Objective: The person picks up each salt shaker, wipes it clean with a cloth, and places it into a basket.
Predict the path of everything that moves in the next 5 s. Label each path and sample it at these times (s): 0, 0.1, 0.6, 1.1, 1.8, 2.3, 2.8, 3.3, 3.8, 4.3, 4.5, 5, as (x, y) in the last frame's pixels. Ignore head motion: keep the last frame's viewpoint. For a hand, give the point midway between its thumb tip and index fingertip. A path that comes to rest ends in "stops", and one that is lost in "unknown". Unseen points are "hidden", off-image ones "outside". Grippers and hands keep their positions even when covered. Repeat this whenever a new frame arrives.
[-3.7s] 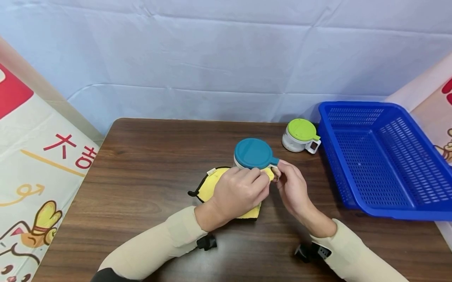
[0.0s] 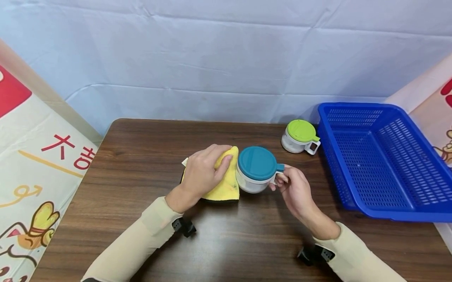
salt shaker with teal lid: (256, 169) (256, 169) (257, 171) (256, 172) (253, 178) (252, 182) (250, 185) (249, 188) (249, 191) stops
left hand: (236, 153) (238, 153) (237, 157) (240, 153) (242, 155) (245, 155) (248, 156) (252, 157) (256, 160) (262, 162) (266, 163) (270, 165)
right hand: (289, 176) (290, 176) (290, 176) (289, 177) (286, 179) (286, 181) (283, 182) stops

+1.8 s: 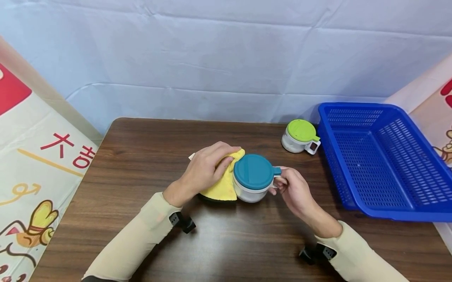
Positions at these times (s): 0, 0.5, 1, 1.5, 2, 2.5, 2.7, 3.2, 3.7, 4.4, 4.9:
salt shaker with teal lid: (253, 178) (252, 181) (250, 184) (250, 187) (249, 190) (250, 190) (250, 191) (251, 191) (252, 191) (254, 188) (257, 187)
left hand: (242, 154) (245, 155) (248, 155) (252, 157) (256, 160) (263, 161) (267, 163) (270, 164) (270, 162) (261, 157) (254, 156)

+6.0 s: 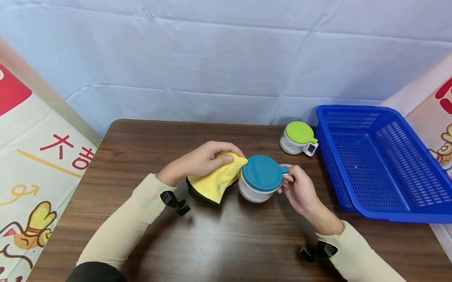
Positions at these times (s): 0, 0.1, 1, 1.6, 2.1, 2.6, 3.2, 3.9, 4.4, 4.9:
salt shaker with teal lid: (261, 179) (261, 179) (261, 175) (260, 176) (259, 177) (257, 179) (255, 183) (253, 185) stops
yellow cloth: (215, 178) (215, 179) (215, 184) (219, 182) (219, 181) (221, 177) (224, 174) (226, 172) (228, 169) (233, 168)
left hand: (244, 159) (244, 161) (235, 168) (238, 166) (238, 164) (239, 159) (244, 157) (250, 155) (255, 157) (260, 158)
right hand: (294, 175) (294, 176) (295, 174) (294, 176) (292, 176) (290, 177) (287, 179) (285, 179) stops

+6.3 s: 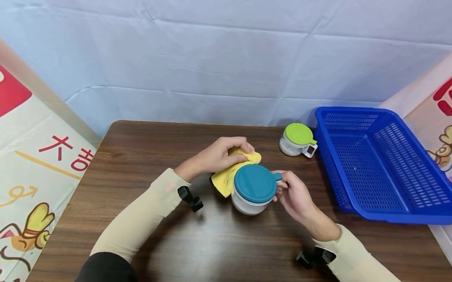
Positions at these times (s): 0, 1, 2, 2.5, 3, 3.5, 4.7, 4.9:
salt shaker with teal lid: (254, 189) (260, 181) (264, 174) (260, 178) (257, 182) (254, 187) (248, 193) (248, 194)
yellow cloth: (229, 172) (227, 174) (220, 176) (224, 173) (225, 174) (226, 174) (237, 167) (238, 167)
left hand: (253, 158) (244, 159) (235, 161) (241, 158) (245, 158) (250, 159) (264, 165) (265, 166)
right hand: (286, 182) (293, 177) (298, 175) (295, 177) (292, 179) (287, 181) (280, 185) (280, 184)

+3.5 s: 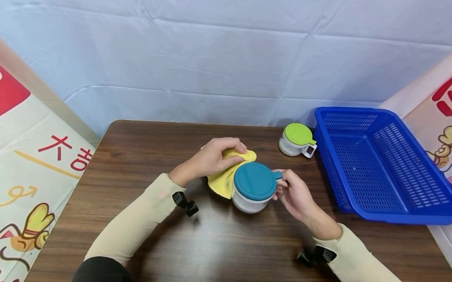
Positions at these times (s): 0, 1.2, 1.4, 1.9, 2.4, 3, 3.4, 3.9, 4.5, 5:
salt shaker with teal lid: (254, 187) (247, 193) (247, 194) (247, 195) (251, 193) (257, 189) (261, 185) (262, 180) (260, 181) (257, 184)
yellow cloth: (226, 174) (237, 167) (237, 167) (236, 168) (230, 172) (227, 175) (222, 180) (219, 183) (221, 180) (223, 178)
left hand: (249, 159) (263, 165) (264, 166) (265, 166) (258, 162) (248, 161) (242, 167) (238, 170) (241, 165) (244, 162)
right hand: (286, 181) (280, 185) (280, 184) (279, 185) (282, 184) (288, 182) (293, 179) (295, 177) (293, 179) (290, 180)

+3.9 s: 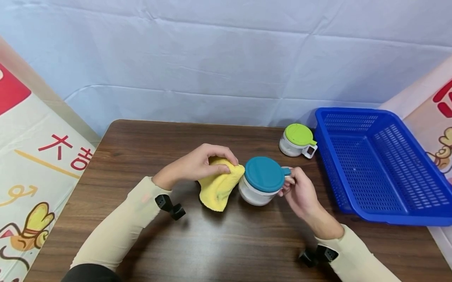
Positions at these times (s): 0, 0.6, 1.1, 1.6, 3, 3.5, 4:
salt shaker with teal lid: (262, 180) (260, 182) (257, 184) (254, 188) (249, 192) (248, 193) (246, 194)
yellow cloth: (219, 183) (221, 180) (223, 178) (223, 177) (230, 169) (233, 169) (236, 168)
left hand: (238, 170) (241, 165) (245, 162) (248, 161) (256, 155) (259, 160) (263, 163)
right hand: (295, 178) (293, 179) (290, 181) (287, 183) (281, 185) stops

